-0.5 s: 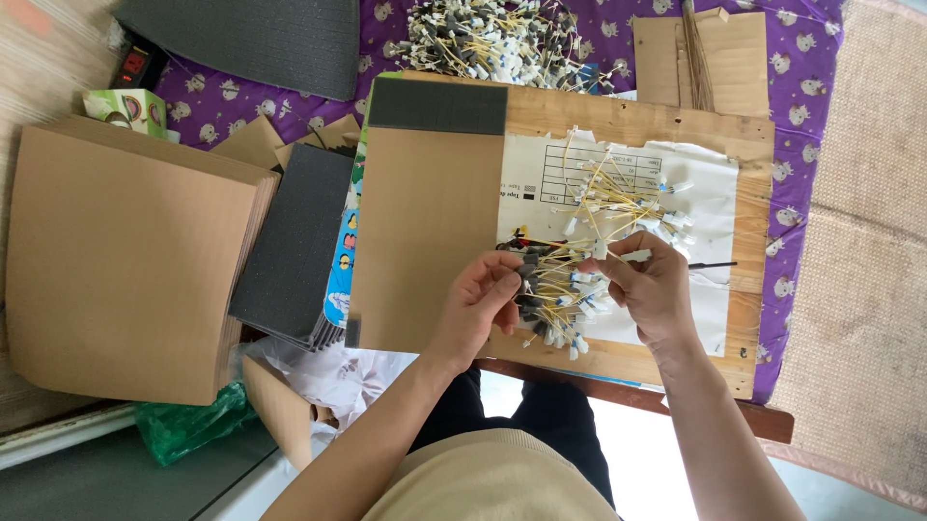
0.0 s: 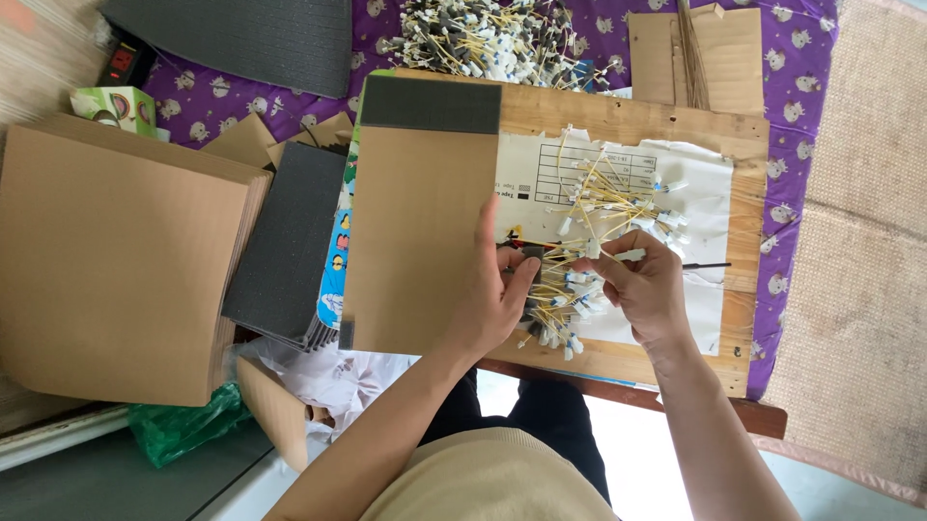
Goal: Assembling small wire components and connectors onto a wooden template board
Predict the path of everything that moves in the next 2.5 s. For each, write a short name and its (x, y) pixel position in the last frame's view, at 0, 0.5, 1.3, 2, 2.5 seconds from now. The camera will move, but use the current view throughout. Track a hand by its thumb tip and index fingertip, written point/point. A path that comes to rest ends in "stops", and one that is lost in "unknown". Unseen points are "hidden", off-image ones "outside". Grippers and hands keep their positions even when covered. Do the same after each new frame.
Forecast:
thin grey strip with pale backing: hidden hidden (502, 243) (529, 260) (529, 291)
left hand: (530, 261)/(495, 202) (529, 249)/(473, 187) (520, 249)/(496, 240) (506, 248)/(510, 258) (464, 268)/(463, 300)
right hand: (589, 260)/(600, 256) (592, 261)/(601, 254) (591, 255)/(603, 252) (733, 244)/(715, 230) (550, 321)/(554, 324)

